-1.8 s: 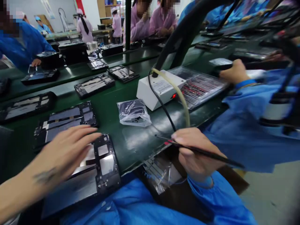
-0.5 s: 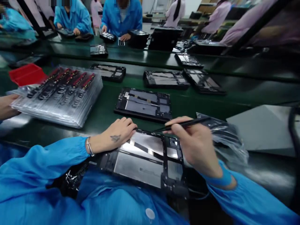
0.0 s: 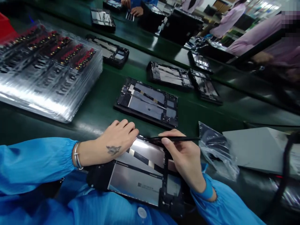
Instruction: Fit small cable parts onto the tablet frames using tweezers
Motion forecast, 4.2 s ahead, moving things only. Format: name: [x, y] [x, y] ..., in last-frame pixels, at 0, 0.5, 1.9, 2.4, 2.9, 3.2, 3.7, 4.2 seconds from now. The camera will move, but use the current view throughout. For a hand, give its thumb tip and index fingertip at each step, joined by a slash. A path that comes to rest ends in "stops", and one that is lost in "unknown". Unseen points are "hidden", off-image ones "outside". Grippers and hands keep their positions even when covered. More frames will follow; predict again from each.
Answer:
black tweezers: [173, 139] [175, 140] [190, 141] [181, 146] [169, 153] [156, 144] [160, 141] [146, 175]
thin black flex cable: hidden hidden hidden hidden [76, 20] [146, 161] [143, 127] [127, 161]
left hand: [130, 136]/[132, 135] [128, 136]/[131, 136] [134, 135]/[138, 126] [53, 43]/[57, 45] [61, 34]/[68, 37] [138, 169]/[144, 158] [144, 147]/[141, 140] [116, 171]/[108, 171]
right hand: [163, 136]/[159, 137] [163, 137]/[159, 138] [168, 137]/[165, 135] unknown

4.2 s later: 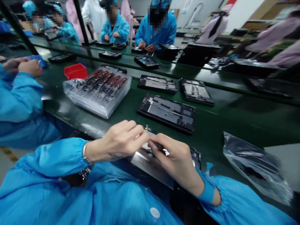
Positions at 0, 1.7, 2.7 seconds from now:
black tweezers: [160, 148] [164, 144] [188, 127]
thin black flex cable: [147, 134] [151, 143] [170, 123]
left hand: [141, 134]/[136, 137] [91, 138]/[96, 137] [166, 124]/[164, 123]
right hand: [152, 142]/[145, 142] [147, 145]/[148, 145] [166, 122]/[164, 129]

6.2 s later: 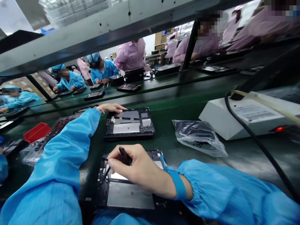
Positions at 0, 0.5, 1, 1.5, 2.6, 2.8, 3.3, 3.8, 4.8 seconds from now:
black tweezers: [124, 156] [133, 130] [123, 157] [135, 155] [157, 159] [157, 159] [157, 159] [159, 156] [158, 160]
thin black flex cable: [107, 171] [111, 136] [101, 155] [114, 152] [139, 157] [140, 157] [141, 157] stops
left hand: [124, 112]/[128, 110] [113, 147]/[105, 141] [97, 158]/[102, 159] [113, 158]/[120, 151] [125, 168]/[129, 165] [126, 167]/[130, 164] [127, 167]/[132, 164] [126, 164]/[132, 163] [125, 165]/[134, 159]
right hand: [110, 162]/[111, 169] [115, 132]/[118, 138] [104, 154]/[103, 151] [123, 155]/[124, 159] [150, 157]/[153, 164] [152, 157]/[153, 163] [153, 158]/[154, 163] [152, 155]/[152, 159] [155, 158]/[155, 162]

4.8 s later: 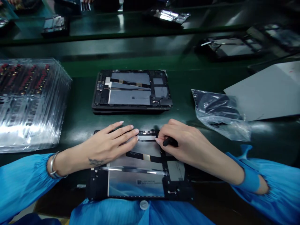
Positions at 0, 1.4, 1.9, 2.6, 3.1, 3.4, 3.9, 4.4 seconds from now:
black tweezers: [169, 142] outside outside outside [281, 195] [227, 164] hidden outside
black tablet frame: [140, 167] [137, 164] [134, 164] [201, 154] [199, 141] [170, 145] [241, 124] [140, 180]
thin black flex cable: [147, 136] [146, 145] [145, 142] hidden hidden hidden hidden hidden
left hand: [125, 148]/[137, 140] [139, 131]/[143, 130] [135, 126]/[133, 126] [150, 135]/[149, 128] [144, 152]/[126, 157] [130, 126]/[124, 144] [134, 158]/[123, 144] [122, 138]/[120, 124]
right hand: [163, 139]/[164, 144] outside/[125, 215] outside/[116, 221] [227, 190]/[255, 175] [225, 162]/[217, 139] [197, 147]/[192, 131] unknown

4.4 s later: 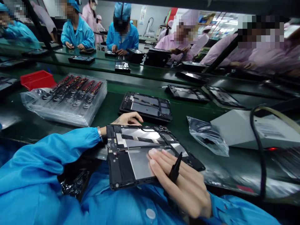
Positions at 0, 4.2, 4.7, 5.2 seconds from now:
black tweezers: [175, 174] [250, 151] [236, 147] [249, 149]
black tablet frame: [150, 153] [97, 76] stops
black tablet frame: [187, 94] hidden [149, 142] [160, 142]
tiny black component: hidden hidden [210, 138] [218, 137]
right hand: [165, 179]/[149, 164] [233, 144]/[232, 141] [224, 143]/[220, 141] [235, 145]/[232, 142]

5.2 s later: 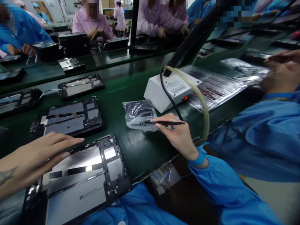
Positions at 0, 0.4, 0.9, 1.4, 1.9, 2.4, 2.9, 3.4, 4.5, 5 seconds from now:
black tweezers: [165, 123] outside outside [163, 163] [83, 149] [84, 151] [86, 150] [86, 150] hidden hidden
black tablet frame: [77, 184] [134, 220] [134, 220] [84, 184] [72, 208] [69, 206] [68, 206] [68, 206] outside outside
tiny black component: [143, 122] [276, 165] [180, 166] [115, 167] [67, 167] [72, 165] [73, 164] [73, 164] hidden hidden
left hand: [71, 149]/[86, 139] [251, 171]/[252, 148] [270, 186]/[272, 147] [72, 155]/[77, 150] [63, 175]/[75, 165] [63, 180]/[74, 168] [61, 180]/[73, 168] [65, 175]/[75, 166] outside outside
right hand: [156, 124]/[153, 122] [291, 189]/outside outside [164, 170]/[151, 160] [76, 154]/[78, 155] [79, 156]/[77, 157] stops

